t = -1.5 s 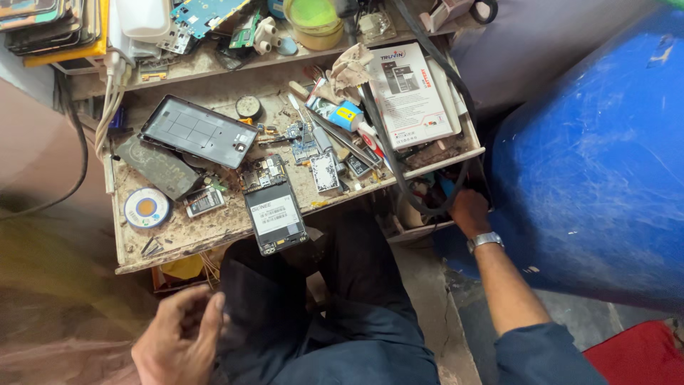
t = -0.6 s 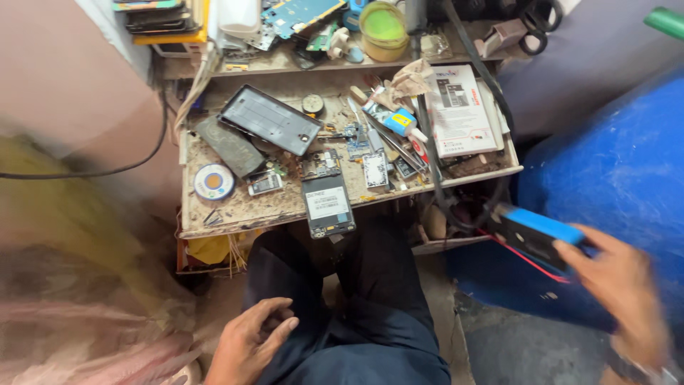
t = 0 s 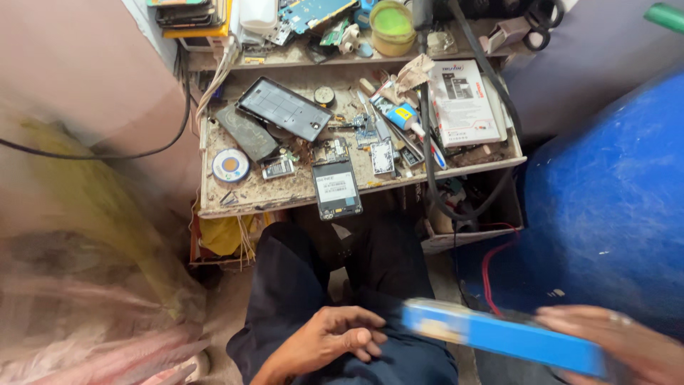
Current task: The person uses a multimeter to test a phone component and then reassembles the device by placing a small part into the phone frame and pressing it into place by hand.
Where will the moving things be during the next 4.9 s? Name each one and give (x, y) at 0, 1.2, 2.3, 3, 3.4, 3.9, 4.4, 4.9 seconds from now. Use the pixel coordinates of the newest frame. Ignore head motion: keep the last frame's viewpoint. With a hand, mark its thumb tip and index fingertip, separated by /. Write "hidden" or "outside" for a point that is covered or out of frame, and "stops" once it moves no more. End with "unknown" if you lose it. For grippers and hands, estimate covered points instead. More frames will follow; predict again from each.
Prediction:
blue digital multimeter: (502, 337) (339, 283) (341, 289) (406, 242) (500, 114) (469, 105) stops
red test probe with lead: hidden hidden hidden hidden hidden (386, 309) (403, 291) (395, 299)
left hand: (369, 331)/(385, 325) (328, 267)/(346, 250) (328, 256)/(354, 256) (379, 253)/(381, 213) (412, 340)/(424, 314) (387, 325)/(408, 297) (445, 337)/(465, 285) (405, 301)/(414, 264)
right hand: (553, 351)/(549, 305) (354, 299)/(352, 286) (360, 304)/(346, 299) (430, 253)/(422, 235) (530, 124)/(513, 120) (496, 104)/(497, 114) (402, 311)/(383, 272) (495, 309)/(461, 287)

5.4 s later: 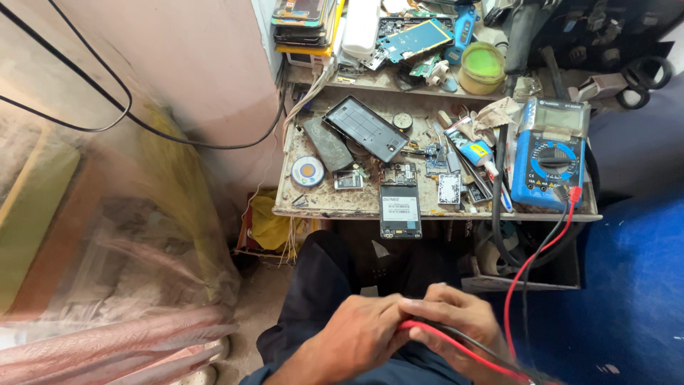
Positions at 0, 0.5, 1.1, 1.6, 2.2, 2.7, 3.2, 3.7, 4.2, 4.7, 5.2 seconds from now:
red test probe with lead: (410, 324) (335, 216) (369, 206) (376, 194) (374, 197) (374, 196) (376, 196) (374, 196) (373, 196) (373, 194) (377, 320)
black test probe with lead: (430, 322) (479, 216) (444, 234) (463, 207) (456, 212) (454, 210) (453, 210) (454, 211) (450, 210) (498, 209) (428, 327)
left hand: (420, 335)/(414, 314) (353, 200)/(360, 206) (377, 213)/(376, 203) (381, 198)/(386, 186) (382, 203)/(385, 191) (381, 201)/(385, 190) (381, 201)/(385, 190) (380, 201)/(384, 188) (379, 203)/(383, 190) (379, 199)/(381, 186) (393, 328)/(382, 315)
right hand: (450, 333)/(445, 289) (500, 207)/(513, 208) (424, 227)/(421, 217) (446, 197)/(444, 198) (435, 201)/(435, 199) (433, 200)/(434, 198) (432, 200)/(432, 198) (429, 199)/(430, 198) (426, 200)/(427, 198) (492, 206)/(488, 200) (409, 327)/(411, 321)

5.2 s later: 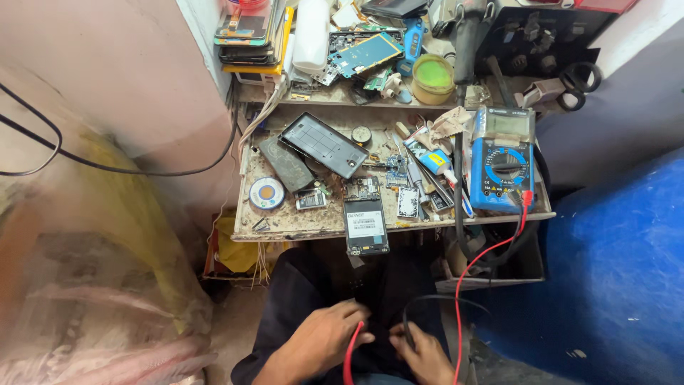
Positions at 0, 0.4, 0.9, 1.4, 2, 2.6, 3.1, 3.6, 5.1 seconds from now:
blue digital multimeter: (502, 159) (502, 159) (503, 159) (529, 164) (360, 333) (317, 318) (308, 317) (303, 314) hidden
red test probe with lead: (356, 334) (342, 334) (342, 342) (354, 350) hidden hidden hidden hidden (375, 311)
left hand: (372, 341)/(360, 329) (339, 354)/(331, 348) (337, 344)/(336, 336) (343, 350)/(350, 342) (307, 319)/(358, 286) (275, 295)/(332, 266) (273, 314)/(319, 264) (270, 324)/(310, 265) (361, 324)/(369, 310)
right hand: (389, 335)/(391, 328) (514, 352)/(516, 338) (511, 185)/(537, 174) (554, 190)/(543, 178) (388, 368)/(381, 319) (342, 343)/(334, 325) (332, 326)/(339, 317) (328, 319)/(336, 316) outside/(683, 333)

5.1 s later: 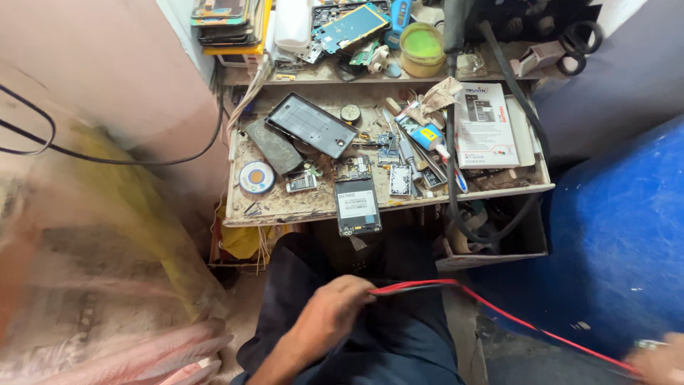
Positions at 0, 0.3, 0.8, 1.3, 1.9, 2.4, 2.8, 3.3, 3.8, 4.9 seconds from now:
blue digital multimeter: hidden (531, 324) (549, 270) (491, 238) (486, 225) stops
opened black smartphone: (356, 196) (356, 196) (356, 196) (356, 196) (356, 196) (353, 212) (335, 229) (328, 232) (327, 242) (319, 249)
small white rectangular phone part: (400, 180) (400, 180) (400, 180) (400, 180) (400, 180) (402, 181) (407, 180) (391, 226) (360, 253) (356, 247)
red test probe with lead: (376, 291) (409, 275) (397, 279) (377, 260) hidden hidden hidden hidden hidden hidden
left hand: (363, 304)/(370, 291) (483, 373)/(499, 363) (513, 329)/(550, 321) (452, 291)/(464, 265) (339, 232)/(356, 231) (354, 242)/(361, 230) (348, 258)/(343, 224) (342, 258)/(338, 213) (350, 265)/(339, 216) (356, 256)/(345, 229)
right hand: outside (505, 323)/(476, 307) (557, 271)/(526, 255) (512, 200)/(495, 205) (536, 226)/(535, 220) (396, 191)/(421, 189) (411, 181)/(420, 186) (407, 229)/(408, 218) (370, 254)/(378, 246) (375, 245)/(375, 242)

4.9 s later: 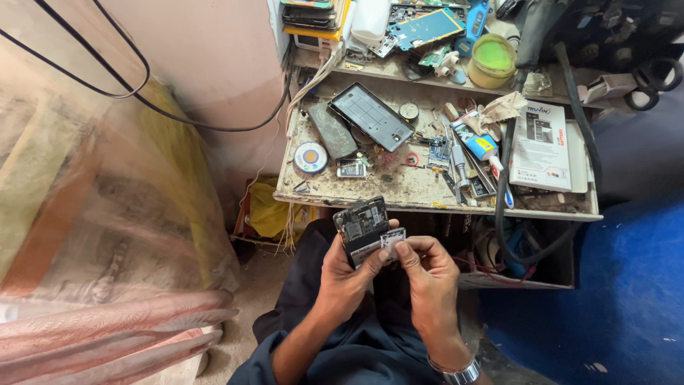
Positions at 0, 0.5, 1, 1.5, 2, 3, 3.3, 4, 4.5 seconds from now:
opened black smartphone: (364, 235) (368, 241) (369, 243) (370, 243) (370, 243) (375, 250) stops
small white rectangular phone part: (392, 243) (392, 245) (392, 248) (393, 250) (395, 251) (389, 263) (391, 265) (387, 271) hidden
left hand: (385, 253)/(377, 225) (384, 258)/(382, 234) (386, 264)/(388, 243) (385, 265)/(385, 242) (389, 268)/(390, 252) (386, 268)/(388, 247) (385, 272)/(384, 254) (382, 283)/(383, 263) (374, 275)/(372, 256)
right hand: (402, 247)/(401, 244) (400, 255)/(401, 249) (401, 259)/(402, 252) (401, 259)/(402, 252) (404, 261)/(405, 256) (383, 279)/(402, 225) (381, 284)/(400, 221) (377, 286)/(405, 221) (383, 289)/(414, 213)

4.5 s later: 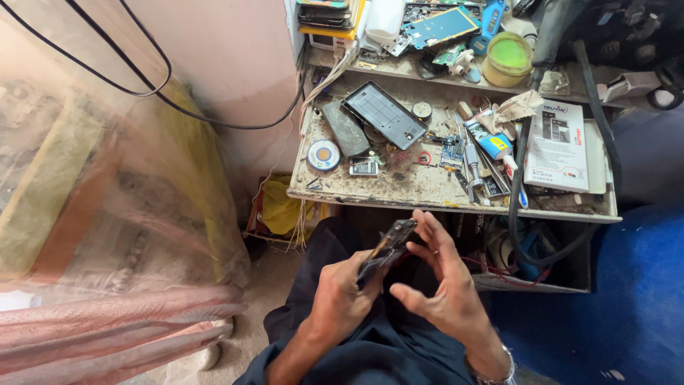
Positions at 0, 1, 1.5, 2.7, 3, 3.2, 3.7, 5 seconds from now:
opened black smartphone: (385, 252) (400, 258) (401, 259) (414, 262) (418, 261) (420, 261) stops
left hand: (384, 273)/(382, 254) (378, 276)/(383, 246) (379, 276)/(384, 246) (388, 279)/(393, 248) (391, 279)/(395, 247) stops
right hand: (393, 288)/(425, 212) (400, 281)/(418, 218) (401, 281)/(421, 218) (409, 290)/(436, 222) (411, 290)/(439, 223) (412, 288)/(442, 222) stops

